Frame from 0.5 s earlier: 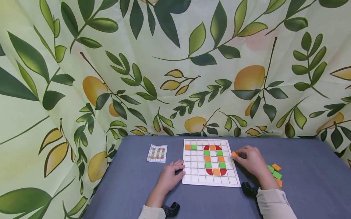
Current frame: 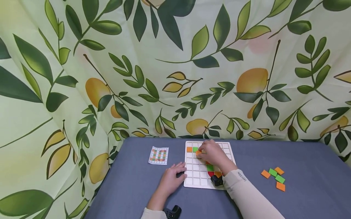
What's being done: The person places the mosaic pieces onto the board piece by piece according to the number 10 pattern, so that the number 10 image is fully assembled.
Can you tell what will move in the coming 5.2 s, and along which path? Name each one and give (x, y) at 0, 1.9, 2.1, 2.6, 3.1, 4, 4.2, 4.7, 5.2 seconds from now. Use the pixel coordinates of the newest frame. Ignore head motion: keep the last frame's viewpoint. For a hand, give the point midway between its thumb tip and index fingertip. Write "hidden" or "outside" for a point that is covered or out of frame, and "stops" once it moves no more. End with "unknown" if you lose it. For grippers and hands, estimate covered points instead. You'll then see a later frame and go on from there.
green square tile: (273, 172) (273, 172) (272, 171) (271, 171) (261, 167) (260, 165) (260, 165) (235, 157) (197, 159)
right hand: (200, 156) (274, 173) (272, 174) (274, 174) (265, 170) (265, 168) (265, 168) (238, 161) (198, 162)

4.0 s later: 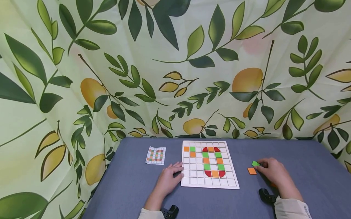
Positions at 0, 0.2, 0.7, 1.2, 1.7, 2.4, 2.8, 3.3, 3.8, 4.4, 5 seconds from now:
green square tile: (256, 164) (255, 163) (231, 156) (194, 158) stops
orange square tile: (252, 171) (252, 171) (252, 171) (252, 171) (252, 171) (252, 171) (250, 169) (248, 167) (244, 166) (210, 165) (194, 166)
right hand: (260, 166) (261, 166) (235, 160) (195, 161) (194, 162) (219, 163) (252, 169) (251, 170) (248, 169) (212, 168) (196, 169)

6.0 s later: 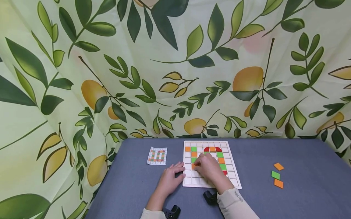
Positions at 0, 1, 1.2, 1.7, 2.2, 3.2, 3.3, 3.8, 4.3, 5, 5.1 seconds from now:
green square tile: (275, 175) (272, 174) (263, 172) (254, 168) (220, 165) (195, 173) stops
orange square tile: (279, 166) (279, 166) (279, 166) (279, 166) (279, 166) (279, 166) (279, 166) (279, 166) (267, 165) (253, 163) (253, 163)
right hand: (196, 168) (272, 177) (265, 174) (257, 173) (222, 169) (196, 175) (197, 175) (242, 160) unknown

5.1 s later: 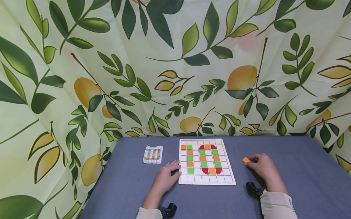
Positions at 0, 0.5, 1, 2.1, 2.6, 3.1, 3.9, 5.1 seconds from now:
orange square tile: (247, 160) (222, 157) (198, 171) (198, 171) (198, 171) (198, 171) (198, 171) hidden
orange square tile: (269, 178) (269, 178) (269, 178) (269, 178) (263, 176) (247, 164) (245, 161) (183, 171)
right hand: (251, 163) (225, 161) (200, 172) (233, 164) (264, 177) (250, 165) (250, 165) (186, 173)

